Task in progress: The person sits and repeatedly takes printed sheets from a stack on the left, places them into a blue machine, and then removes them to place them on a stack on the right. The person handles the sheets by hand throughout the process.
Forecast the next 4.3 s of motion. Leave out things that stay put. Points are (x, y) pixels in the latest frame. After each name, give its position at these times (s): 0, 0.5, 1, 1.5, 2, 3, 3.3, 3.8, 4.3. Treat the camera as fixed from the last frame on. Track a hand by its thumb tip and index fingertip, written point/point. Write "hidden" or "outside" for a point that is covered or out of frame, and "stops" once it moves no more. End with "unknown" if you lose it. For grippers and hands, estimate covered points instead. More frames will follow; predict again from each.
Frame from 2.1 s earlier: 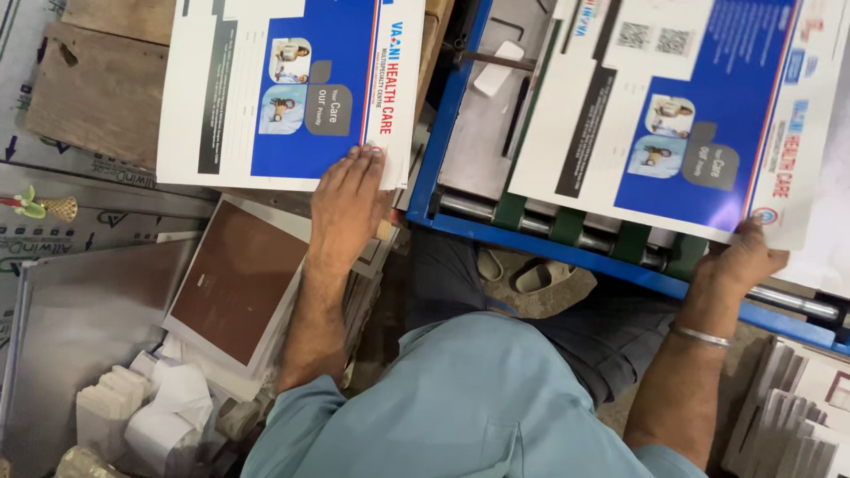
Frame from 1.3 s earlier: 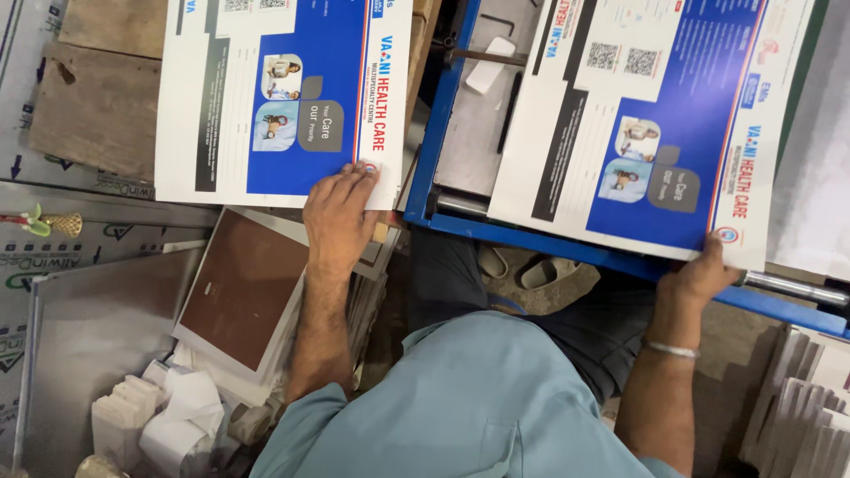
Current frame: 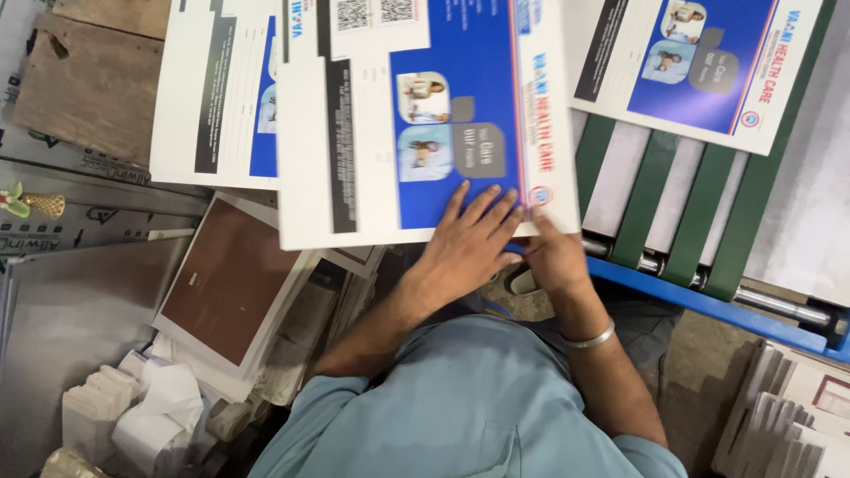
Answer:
printed health care sheet: (425, 106) (657, 113) (649, 153) (653, 136) (658, 110) (742, 75) hidden hidden hidden
printed health care sheet: (219, 86) (219, 86) (219, 86) (303, 84) (303, 84) (555, 126) (665, 125) (636, 167) (648, 142)
left hand: (510, 252)/(510, 204) (397, 184)/(389, 146) (397, 193)/(391, 156) (393, 188)/(388, 155) (394, 186)/(379, 155) (434, 218)/(416, 169) (387, 191)/(389, 156) (402, 188)/(382, 150) (392, 185)/(373, 151)
right hand: (541, 211)/(535, 193) (750, 232)/(763, 216) (709, 292)/(726, 277) (716, 259)/(730, 246) (720, 241)/(709, 239) (663, 222)/(680, 205) (738, 249)/(755, 238) (698, 310)/(712, 299) (707, 267)/(723, 253)

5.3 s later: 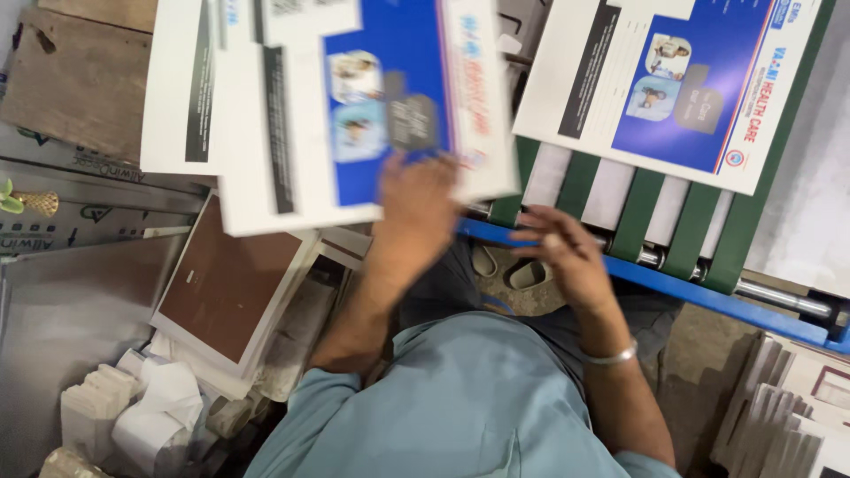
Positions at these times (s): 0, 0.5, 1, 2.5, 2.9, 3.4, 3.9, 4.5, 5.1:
printed health care sheet: (361, 100) (566, 115) (662, 129) (688, 70) (688, 70) (688, 70) hidden hidden hidden
printed health care sheet: (183, 86) (183, 86) (183, 86) (284, 76) (275, 86) (493, 107) (671, 123) (648, 151) (660, 106)
printed health care sheet: hidden hidden hidden hidden (261, 89) (261, 89) (261, 89) (310, 76) (302, 82)
left hand: (455, 211)/(451, 167) (423, 202)/(398, 147) (389, 189)/(383, 149) (359, 184)/(358, 149) (336, 161)/(337, 128) (478, 227)/(472, 182) (386, 183)/(379, 150) (378, 180)/(373, 150) (372, 185)/(373, 153)
right hand: (553, 233)/(539, 212) (686, 220)/(703, 199) (729, 270)/(748, 257) (699, 260)/(697, 253) (614, 230)/(606, 214) (605, 204)/(613, 185) (744, 254)/(762, 243) (693, 294)/(711, 280) (713, 228)/(710, 217)

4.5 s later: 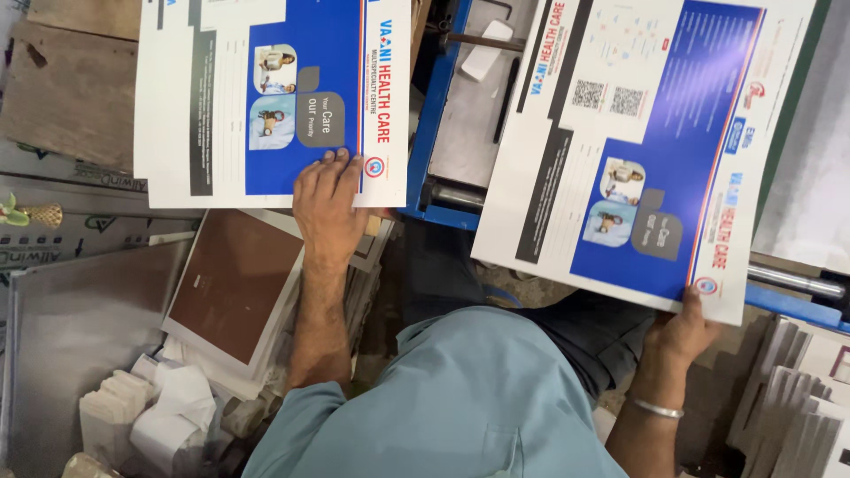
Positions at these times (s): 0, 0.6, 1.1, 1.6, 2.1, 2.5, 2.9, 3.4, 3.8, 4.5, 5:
printed health care sheet: (635, 149) (645, 102) (675, 78) (675, 78) hidden hidden hidden hidden hidden hidden hidden
printed health care sheet: (276, 96) (272, 101) (281, 107) (510, 120) (656, 134) (626, 164) (634, 141) (641, 108) (645, 89) (645, 89) hidden
printed health care sheet: hidden hidden (257, 92) (257, 92) (257, 92) (257, 92) (257, 92) (260, 91) (272, 95) (605, 113) (644, 136)
left hand: (366, 187)/(359, 157) (360, 192)/(358, 161) (367, 185)/(369, 150) (435, 216)/(409, 161) (375, 197)/(370, 153) (360, 180)/(353, 144) (369, 181)/(347, 147) (362, 183)/(341, 149) (344, 180)/(344, 138) (379, 190)/(360, 143) (369, 186)/(362, 152)
right hand: (692, 285)/(710, 270) (711, 217)/(708, 206) (589, 226)/(581, 204) (640, 203)/(656, 181) (733, 258)/(749, 241) (685, 311)/(700, 295) (700, 275)/(713, 261) (713, 237)/(708, 228) (620, 234)/(614, 216) (699, 223)/(720, 206) (713, 270)/(734, 250)

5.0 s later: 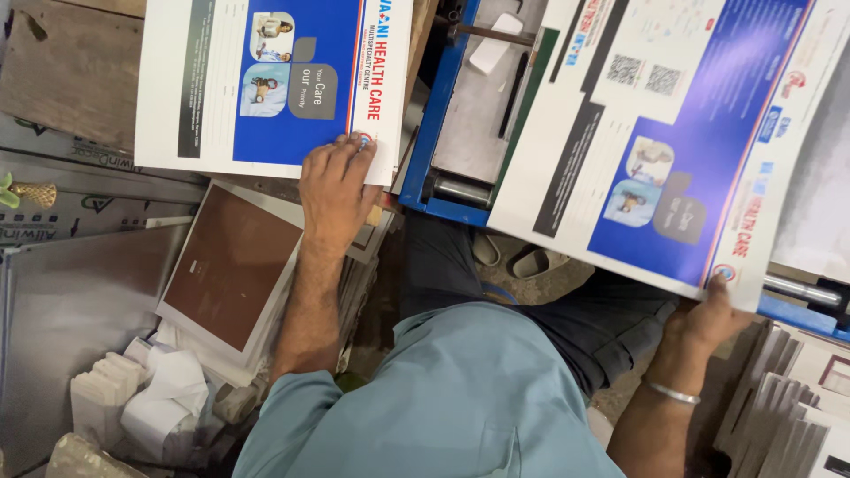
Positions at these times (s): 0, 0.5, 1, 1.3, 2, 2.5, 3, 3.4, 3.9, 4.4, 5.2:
printed health care sheet: (657, 135) (636, 162) (645, 121) (654, 103) (686, 66) hidden hidden hidden hidden hidden hidden
printed health care sheet: (272, 82) (272, 82) (272, 82) (265, 86) (424, 108) (667, 115) (646, 145) (637, 164) (652, 122) (664, 96) (691, 56)
printed health care sheet: hidden hidden hidden hidden (269, 84) (269, 84) (269, 84) (269, 84) (269, 84) (273, 68) (414, 103)
left hand: (376, 179)/(371, 143) (373, 172)/(366, 140) (374, 172)/(354, 139) (373, 176)/(350, 140) (521, 257)/(519, 201) (377, 175)/(366, 133) (389, 179)/(368, 145) (379, 176)/(359, 144) (383, 174)/(361, 147) (379, 176)/(355, 143) (505, 242)/(506, 192)
right hand: (722, 274)/(743, 255) (692, 311)/(706, 296) (715, 245)/(723, 229) (721, 244)/(713, 236) (547, 213)/(548, 187) (740, 243)/(756, 226) (705, 288)/(725, 272) (689, 311)/(701, 295) (715, 244)/(731, 231) (730, 215)/(718, 215) (527, 214)/(517, 194)

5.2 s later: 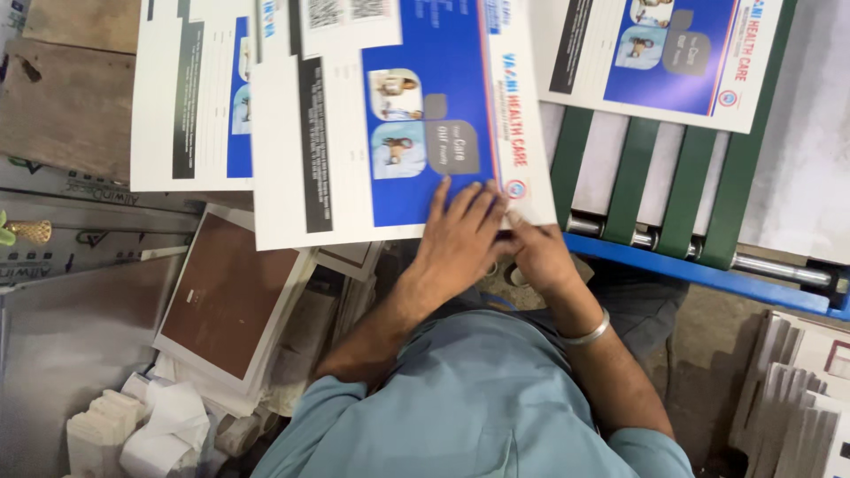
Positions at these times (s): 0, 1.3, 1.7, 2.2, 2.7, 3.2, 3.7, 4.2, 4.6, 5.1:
printed health care sheet: (401, 109) (621, 130) (621, 103) (623, 68) (623, 68) hidden hidden hidden hidden hidden
printed health care sheet: (193, 93) (193, 93) (260, 99) (242, 106) (433, 120) (633, 119) (613, 156) (615, 136) (618, 110) (644, 81)
left hand: (497, 241)/(494, 192) (366, 180)/(360, 158) (368, 191)/(358, 159) (323, 170)/(324, 129) (477, 236)/(469, 184) (358, 184)/(358, 151) (382, 185)/(353, 155) (374, 188)/(351, 156) (369, 187)/(347, 157) (324, 174)/(321, 139)
right hand: (516, 213)/(505, 195) (696, 274)/(706, 256) (703, 226)/(710, 212) (635, 225)/(627, 214) (584, 202)/(587, 177) (733, 238)/(745, 220) (687, 306)/(699, 292) (702, 265)/(712, 250) (711, 238)/(699, 231) (627, 244)/(621, 231)

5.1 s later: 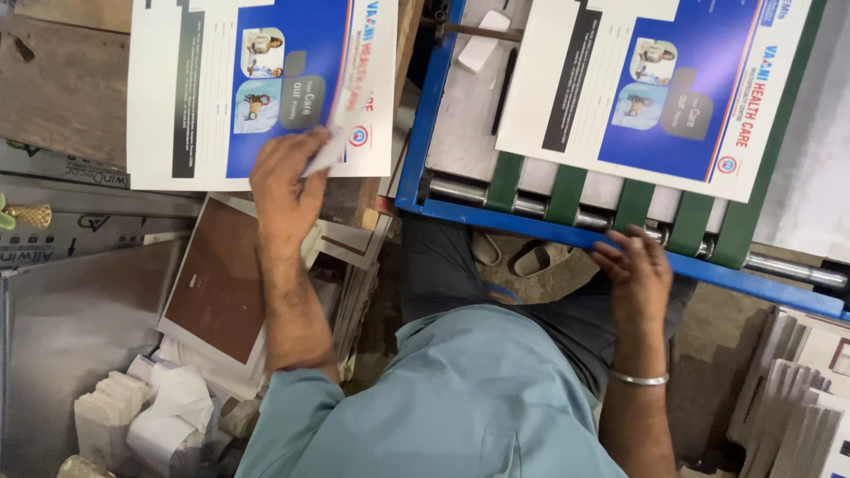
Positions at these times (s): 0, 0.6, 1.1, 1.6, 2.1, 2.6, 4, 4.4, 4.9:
printed health care sheet: (246, 90) (471, 120) (652, 118) (623, 162) (634, 128) (640, 96) (640, 96) hidden hidden
printed health care sheet: (369, 126) (369, 126) (369, 126) (369, 126) (369, 126) (252, 99) (624, 110) (649, 133) (634, 142)
left hand: (328, 167)/(325, 132) (461, 233)/(447, 179) (375, 183)/(362, 143) (374, 180)/(360, 143) (376, 181)/(355, 144) (374, 181)/(348, 142) (390, 182)/(363, 139) (372, 188)/(364, 150) (375, 182)/(360, 148)
right hand: (636, 239)/(630, 226) (603, 207)/(611, 184) (738, 245)/(751, 227) (689, 308)/(698, 294) (710, 248)/(719, 232) (714, 239)/(710, 231) (731, 216)/(751, 199) (721, 266)/(741, 249) (704, 276)/(716, 256)

